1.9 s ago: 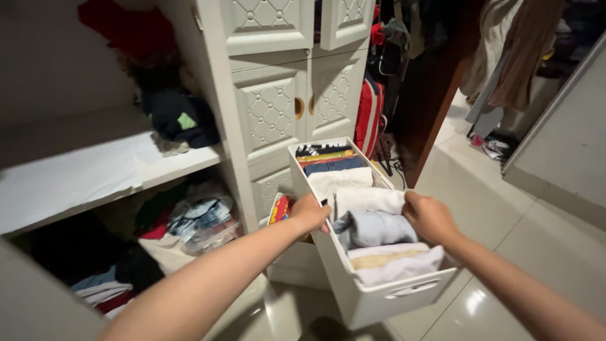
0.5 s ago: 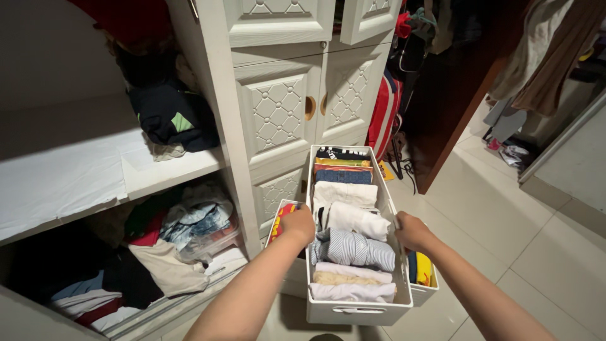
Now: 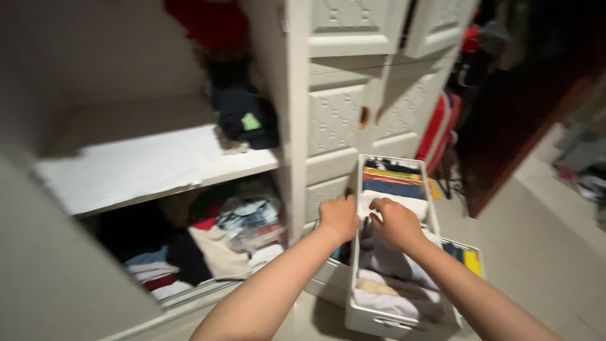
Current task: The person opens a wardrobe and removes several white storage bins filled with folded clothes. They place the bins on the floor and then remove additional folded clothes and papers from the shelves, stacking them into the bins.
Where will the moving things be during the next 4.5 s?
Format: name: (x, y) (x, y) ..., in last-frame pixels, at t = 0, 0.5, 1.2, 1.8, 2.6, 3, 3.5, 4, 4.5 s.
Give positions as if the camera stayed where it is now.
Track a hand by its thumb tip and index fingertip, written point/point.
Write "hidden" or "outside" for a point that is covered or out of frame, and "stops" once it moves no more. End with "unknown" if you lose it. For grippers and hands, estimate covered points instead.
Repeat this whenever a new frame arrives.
black folded garment with green patches: (244, 116) (244, 116) (244, 116) (237, 113) (223, 127) (259, 176) (397, 214) (394, 224) (395, 220)
left hand: (355, 218)/(347, 205) (258, 193)/(252, 185) (222, 159)/(223, 155) (219, 121)/(227, 121) (213, 121)/(218, 120) (230, 176)/(247, 176) (379, 206)/(370, 200) (363, 211)/(364, 202) (241, 161)/(242, 149)
right hand: (373, 217)/(373, 210) (272, 204)/(270, 191) (241, 158)/(223, 121) (232, 144)/(225, 96) (227, 167)/(226, 111) (283, 152)/(283, 152) (419, 193)/(417, 195) (382, 204)/(398, 179) (258, 172)/(256, 145)

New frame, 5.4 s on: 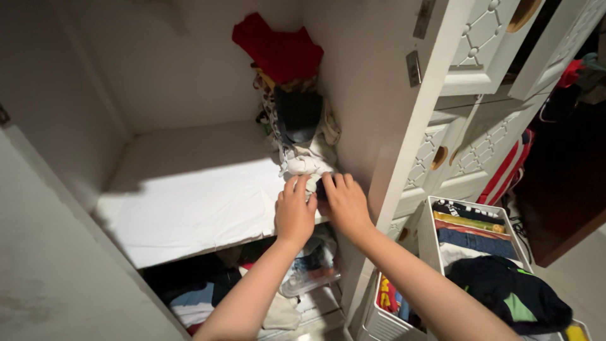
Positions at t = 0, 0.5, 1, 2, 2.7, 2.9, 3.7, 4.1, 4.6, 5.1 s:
pale green rolled garment: (305, 187) (364, 249) (411, 274) (455, 233) (463, 241) stops
navy rolled garment: (327, 188) (389, 257) (431, 283) (496, 251) stops
white rolled garment: (309, 164) (309, 164) (309, 164) (309, 164) (328, 188) (324, 186) (411, 246) (493, 222) (480, 217) (477, 215)
left hand: (315, 197)/(309, 178) (371, 267)/(367, 240) (420, 288)/(414, 263) (453, 251)/(453, 241) (329, 218)/(333, 195) (329, 214)/(331, 189) (413, 263)/(415, 234) (492, 239)/(489, 212) (472, 243)/(476, 221) (375, 199)/(381, 193)
right hand: (323, 204)/(325, 174) (385, 280)/(387, 240) (425, 303)/(431, 266) (464, 243)/(462, 223) (341, 223)/(339, 188) (344, 222)/(340, 185) (436, 274)/(431, 237) (520, 239)/(517, 212) (483, 236)/(491, 209) (389, 228)/(386, 197)

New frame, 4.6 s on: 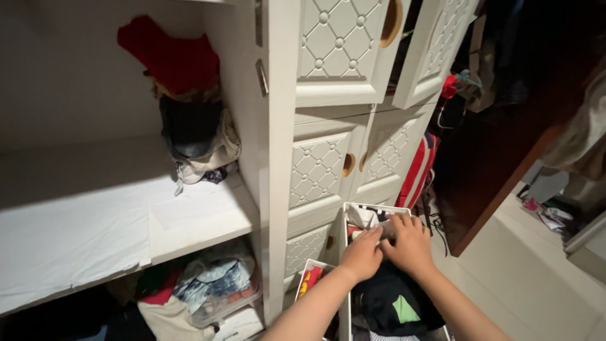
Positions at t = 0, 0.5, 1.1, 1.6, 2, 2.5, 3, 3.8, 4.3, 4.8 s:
dark gray folded garment: (191, 126) (191, 126) (192, 126) (187, 155) (226, 274) (313, 281) (317, 293) (315, 299) stops
bundle of cream and blue patterned clothes: (208, 157) (208, 157) (208, 157) (208, 157) (208, 157) (208, 157) (208, 157) (208, 157) (208, 157) (194, 145)
left hand: (378, 249)/(380, 227) (256, 221)/(263, 213) (182, 144)/(167, 126) (163, 180)/(159, 164) (215, 284)/(197, 271) (302, 297)/(286, 277) (319, 316)/(302, 289) (197, 224)/(195, 204) (181, 184)/(171, 171) (176, 158)/(187, 165)
right hand: (385, 241)/(388, 215) (270, 250)/(261, 218) (203, 154)/(210, 135) (203, 168)/(214, 162) (237, 295)/(251, 281) (325, 309)/(329, 286) (328, 323)/(330, 316) (227, 236)/(230, 200) (209, 197)/(214, 149) (198, 180)/(179, 135)

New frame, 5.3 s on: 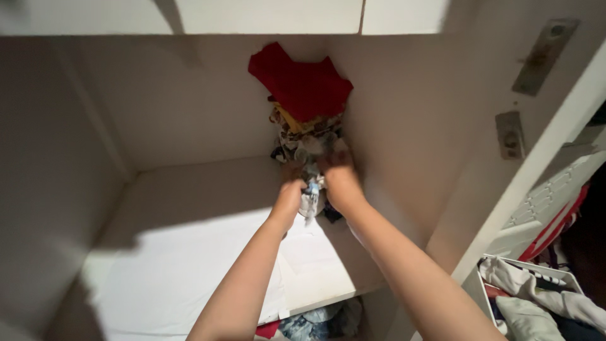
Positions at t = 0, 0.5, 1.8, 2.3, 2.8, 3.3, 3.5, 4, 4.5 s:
bundle of cream and blue patterned clothes: (316, 175) (336, 166) (594, 282) (517, 295) (538, 309) (558, 306) stops
dark patterned fabric strip: (331, 213) (331, 239) (313, 281) stops
left hand: (301, 183)/(308, 188) (313, 179)/(318, 151) outside outside/(596, 327) outside/(578, 314) outside/(472, 303) (399, 340)/(395, 298) (344, 301)/(343, 268) (322, 239)/(318, 216)
right hand: (333, 176)/(319, 157) (352, 199)/(350, 168) outside outside/(599, 314) outside outside/(489, 304) outside/(411, 300) (353, 293)/(351, 251) (332, 236)/(336, 199)

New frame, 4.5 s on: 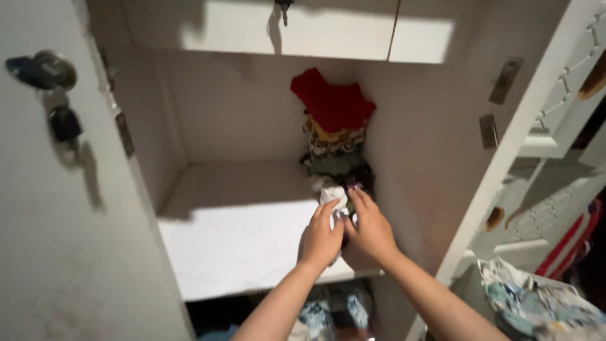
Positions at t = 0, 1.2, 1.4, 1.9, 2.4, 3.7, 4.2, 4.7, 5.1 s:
stack of folded clothes with red top: (334, 112) (334, 112) (331, 112) (337, 112) (331, 115) outside outside outside outside
left hand: (339, 218)/(337, 202) (321, 165)/(327, 168) (319, 156)/(324, 157) (327, 150)/(333, 146) (318, 155)/(330, 152) (448, 323)/(504, 319) outside outside outside
right hand: (347, 220)/(353, 191) (340, 152)/(336, 117) (342, 140)/(323, 112) (333, 148)/(323, 118) (336, 139)/(332, 129) outside/(581, 335) outside outside outside

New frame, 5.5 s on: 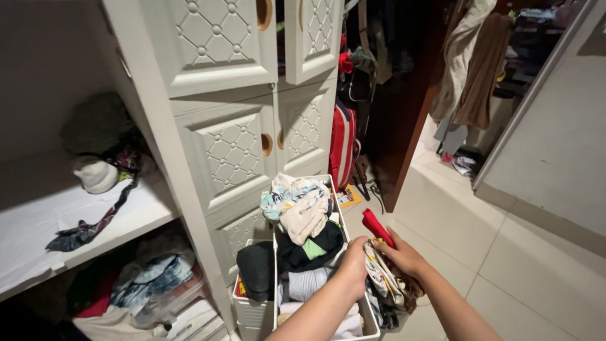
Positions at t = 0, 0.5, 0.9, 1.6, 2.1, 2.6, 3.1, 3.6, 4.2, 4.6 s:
stack of folded clothes with red top: (386, 260) (389, 265) (379, 267) (375, 269) (378, 274) (347, 284) (347, 284) hidden hidden hidden
left hand: (366, 238)/(370, 241) (347, 236)/(351, 228) (327, 236)/(335, 229) (314, 239)/(322, 231) (308, 238)/(315, 231) (258, 242)/(266, 232) (149, 245)/(162, 229) (70, 248)/(85, 230) (78, 206)/(89, 198) (71, 175)/(90, 179)
right hand: (377, 245)/(389, 228) (388, 256)/(386, 242) (377, 289)/(366, 262) (378, 261)/(377, 252) (375, 281)/(368, 265) (357, 232)/(358, 227) (153, 262)/(150, 242) (90, 250)/(86, 230) (86, 181)/(76, 153) (82, 148)/(84, 127)

